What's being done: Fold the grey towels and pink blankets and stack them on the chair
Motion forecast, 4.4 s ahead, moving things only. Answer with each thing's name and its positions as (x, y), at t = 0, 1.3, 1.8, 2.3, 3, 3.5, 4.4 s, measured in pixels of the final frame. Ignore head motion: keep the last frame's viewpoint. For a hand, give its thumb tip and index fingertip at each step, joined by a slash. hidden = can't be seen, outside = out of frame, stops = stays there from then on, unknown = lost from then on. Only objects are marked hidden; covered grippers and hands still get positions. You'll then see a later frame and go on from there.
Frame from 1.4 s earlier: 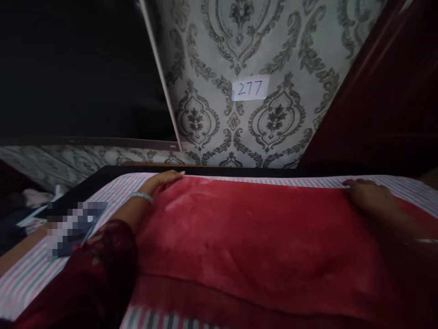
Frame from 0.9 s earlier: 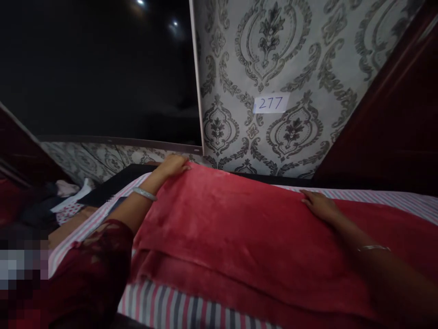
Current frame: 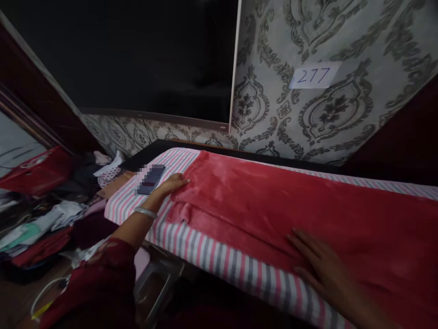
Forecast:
pink fleece blanket: (322, 233) (332, 237) (332, 237) (340, 236) (333, 239) (316, 234) (286, 217)
left hand: (192, 180)/(186, 179) (178, 189)/(176, 192) (168, 204)/(165, 207) (176, 198)/(169, 200) (168, 203)/(166, 198) (194, 162)/(191, 167) (191, 166)/(189, 168)
right hand: (294, 264)/(286, 237) (315, 262)/(301, 245) (334, 278)/(320, 265) (330, 280)/(315, 259) (343, 296)/(320, 274) (327, 299)/(314, 273) (244, 173)/(245, 173)

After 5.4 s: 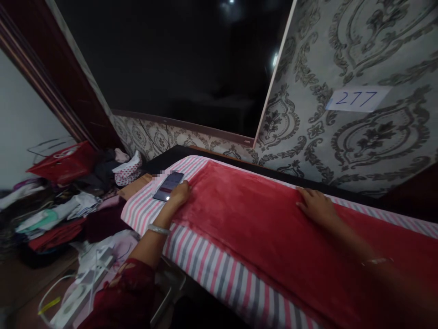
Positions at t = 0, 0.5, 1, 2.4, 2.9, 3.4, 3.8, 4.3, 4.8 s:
pink fleece blanket: (328, 260) (291, 234) (265, 215) (369, 242) (312, 220) (318, 215) (320, 218) (313, 217) (307, 216)
right hand: (296, 200)/(295, 189) (399, 264)/(391, 241) unknown

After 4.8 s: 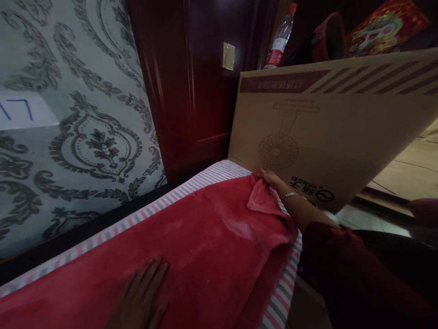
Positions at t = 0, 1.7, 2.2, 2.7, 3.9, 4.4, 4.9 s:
pink fleece blanket: (137, 270) hidden (120, 287) (121, 279) (129, 267) (141, 258) hidden
left hand: (157, 301)/(166, 270) (161, 289)/(168, 262) (161, 287)/(167, 260) (161, 286)/(167, 260) (160, 287)/(167, 261) (156, 290)/(166, 265) (157, 291)/(167, 264)

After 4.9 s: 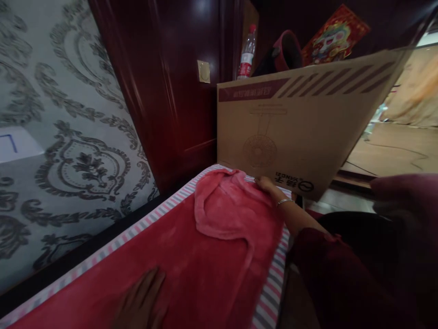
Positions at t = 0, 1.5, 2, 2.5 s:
pink fleece blanket: hidden (143, 272) (158, 270) (142, 276)

